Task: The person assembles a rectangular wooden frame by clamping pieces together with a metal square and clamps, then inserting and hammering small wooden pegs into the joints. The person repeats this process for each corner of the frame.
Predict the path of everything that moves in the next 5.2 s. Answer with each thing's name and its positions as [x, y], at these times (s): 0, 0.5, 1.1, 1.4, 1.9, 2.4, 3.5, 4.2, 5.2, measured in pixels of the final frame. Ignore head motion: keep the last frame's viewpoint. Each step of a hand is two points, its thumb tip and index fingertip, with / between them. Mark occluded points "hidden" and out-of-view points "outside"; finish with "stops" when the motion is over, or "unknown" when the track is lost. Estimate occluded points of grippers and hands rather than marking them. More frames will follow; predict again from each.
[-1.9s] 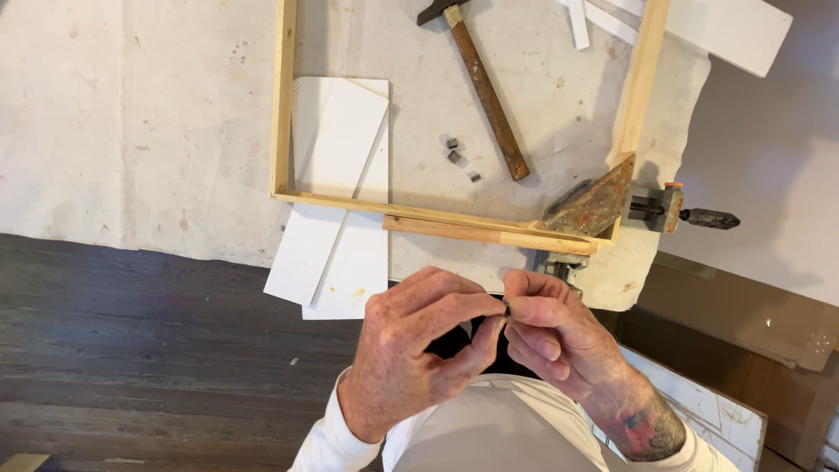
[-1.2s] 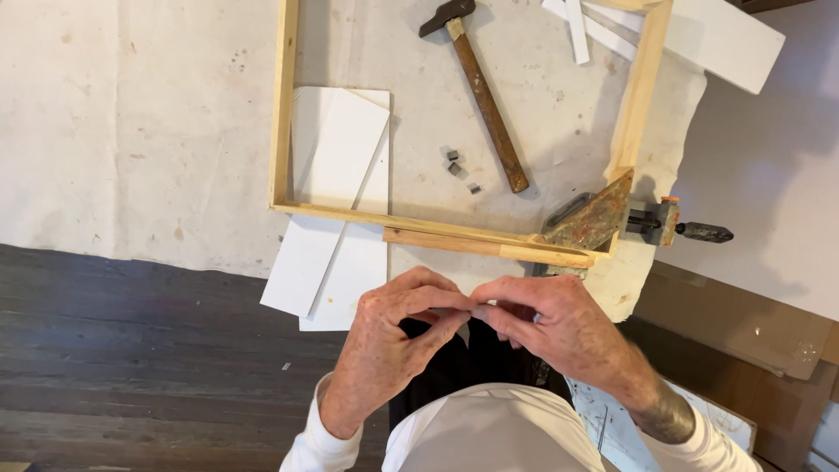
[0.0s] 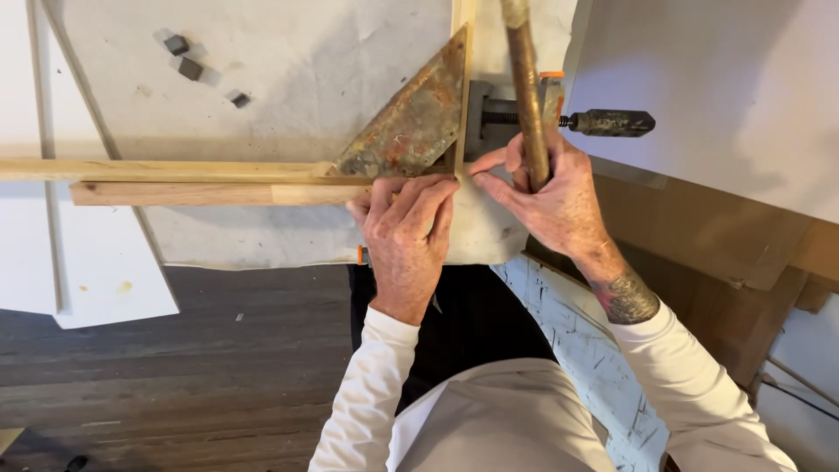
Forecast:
wooden-handled hammer: [523, 72] [495, 96] [507, 98] [611, 187] [540, 256] [511, 261] [593, 322] [587, 294] [626, 314]
left hand: [449, 187]/[459, 189] [455, 185]/[448, 191] [448, 184]/[447, 186] [444, 185]/[432, 183] [440, 188]/[438, 179] [435, 192]/[440, 176] [452, 202]/[434, 120] stops
right hand: [476, 175]/[507, 170] [466, 182]/[495, 174] [480, 176]/[503, 171] [598, 257]/[588, 245] [569, 323]/[577, 273] [558, 318]/[550, 279] [583, 352]/[582, 336] [582, 329]/[584, 309] [597, 340]/[591, 318]

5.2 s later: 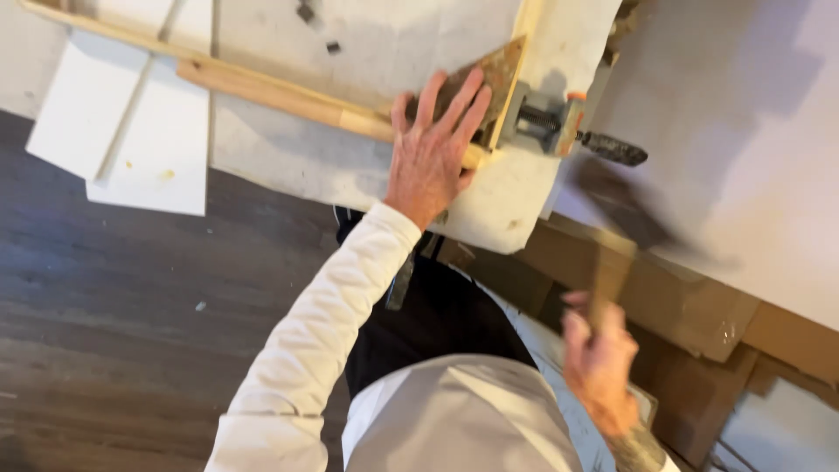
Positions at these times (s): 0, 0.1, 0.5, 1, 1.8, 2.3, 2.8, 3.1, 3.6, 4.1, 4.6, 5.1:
wooden-handled hammer: [611, 262] [526, 208] [604, 208] [635, 245] [585, 20] outside outside stops
black-handled clamp screw: [598, 143] [598, 143] [598, 143] [598, 143] [598, 143] [598, 143] [598, 143] [593, 146] [587, 160] [584, 168] [594, 168] [595, 165]
black-handled clamp screw: [399, 285] [399, 285] [399, 285] [399, 285] hidden hidden [382, 274] [400, 271] [404, 272] [398, 273] [397, 281] [397, 289]
left hand: [466, 169]/[485, 87] [474, 180]/[486, 89] [471, 176]/[486, 88] [472, 171]/[486, 82] [492, 204]/[485, 200] [303, 287]/[304, 308] [398, 290]/[381, 264] [427, 275]/[403, 283] [429, 283]/[409, 292] [425, 294]/[401, 293] [409, 290]/[390, 281] [387, 277]/[418, 295]
right hand: [575, 318]/[573, 298] [542, 284]/[547, 270] [590, 287]/[579, 270] [582, 306]/[572, 285] [606, 129]/[590, 97] outside [105, 187]/[44, 156] [601, 161]/[603, 157] [584, 164]/[610, 173] [586, 167]/[597, 165] [613, 147]/[597, 194] [610, 180]/[622, 157]

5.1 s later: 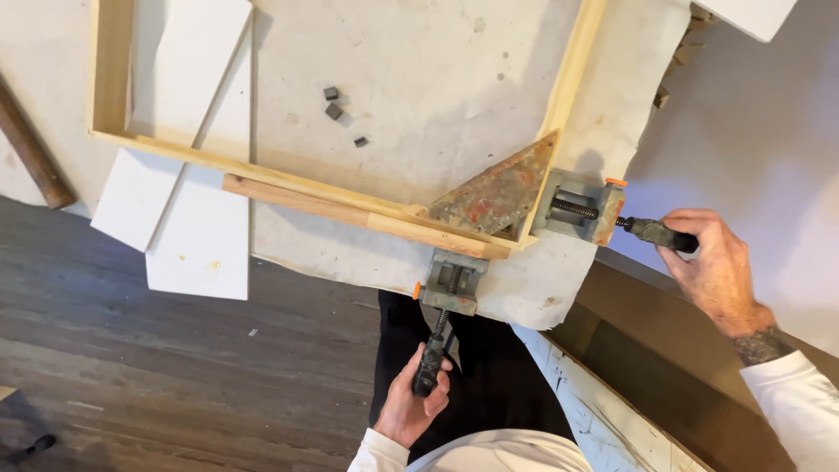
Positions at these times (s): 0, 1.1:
left hand: [420, 346]/[452, 365] [456, 352]/[420, 333]
right hand: [663, 245]/[677, 223] [684, 230]/[670, 246]

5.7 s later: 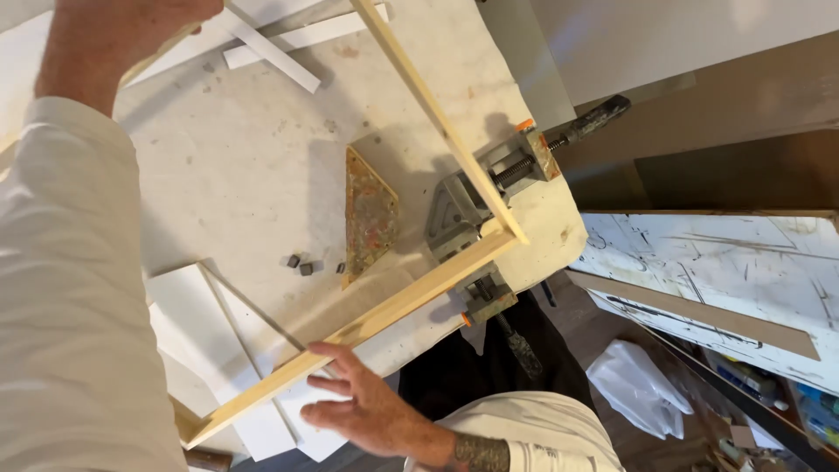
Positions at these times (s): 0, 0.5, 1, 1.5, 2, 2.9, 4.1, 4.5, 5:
rectangular wooden frame: [262, 184] [262, 170] [269, 185] [274, 197] [270, 206] [270, 219] [275, 205] stops
rusty triangular plate: [370, 214] [370, 214] [370, 214] [370, 214] [370, 214] [370, 214] [457, 195] stops
loose wooden strip: hidden [360, 330] [365, 318] [374, 322] [387, 320] [403, 318] [479, 269] stops
left hand: [148, 11]/outside [257, 25]/outside unknown
right hand: [304, 413]/[308, 348] [291, 403]/[286, 376] [415, 363]/[404, 354] [547, 218]/[539, 208] [548, 208]/[545, 193] [455, 144]/[445, 103] [450, 128]/[441, 95] stops

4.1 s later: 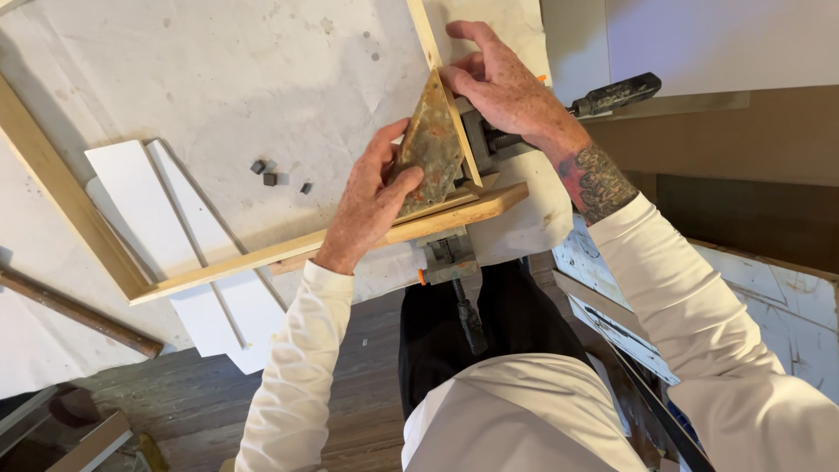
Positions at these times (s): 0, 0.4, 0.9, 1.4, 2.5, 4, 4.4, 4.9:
left hand: [415, 171]/[413, 125] [419, 172]/[415, 121] [416, 176]/[415, 127] [419, 172]/[419, 118] [430, 174]/[417, 121] [444, 228]/[448, 216] stops
right hand: [443, 73]/[446, 34] [447, 76]/[446, 35] [448, 76]/[447, 38] [441, 64]/[444, 40] [427, 11]/outside [462, 344]/[474, 322] [478, 325]/[461, 327] [475, 314]/[452, 332]

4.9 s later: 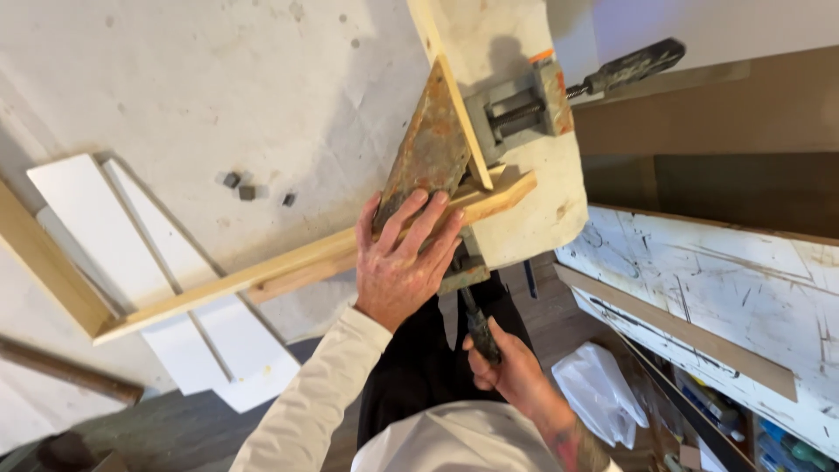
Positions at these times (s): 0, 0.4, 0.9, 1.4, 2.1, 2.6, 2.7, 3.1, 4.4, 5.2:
rectangular wooden frame: [210, 111] [210, 111] [210, 111] [229, 146] [231, 153] stops
rusty triangular plate: [430, 147] [430, 147] [441, 148] [438, 137] [434, 138] [433, 137] [432, 130] [433, 134] [431, 138] [425, 129]
black-handled clamp screw: [616, 75] [616, 75] [616, 75] [616, 75] [613, 89] [608, 85] [606, 79] [610, 77] [593, 84] [585, 83]
left hand: [457, 229]/[462, 212] [459, 222]/[461, 210] [462, 237]/[468, 205] [482, 219]/[485, 181] [478, 213]/[479, 175] [481, 217]/[480, 175] [481, 215]/[479, 175] [486, 214]/[479, 178] [480, 216]/[477, 179] [472, 219]/[466, 175]
right hand: [491, 320]/[467, 342] [445, 314]/[482, 339] [511, 345]/[529, 327] outside [652, 90]/[640, 58] [648, 99]/[645, 46] [657, 72]/[646, 45] [641, 42]/[649, 73] [595, 113]/[593, 68] [583, 109]/[592, 84]

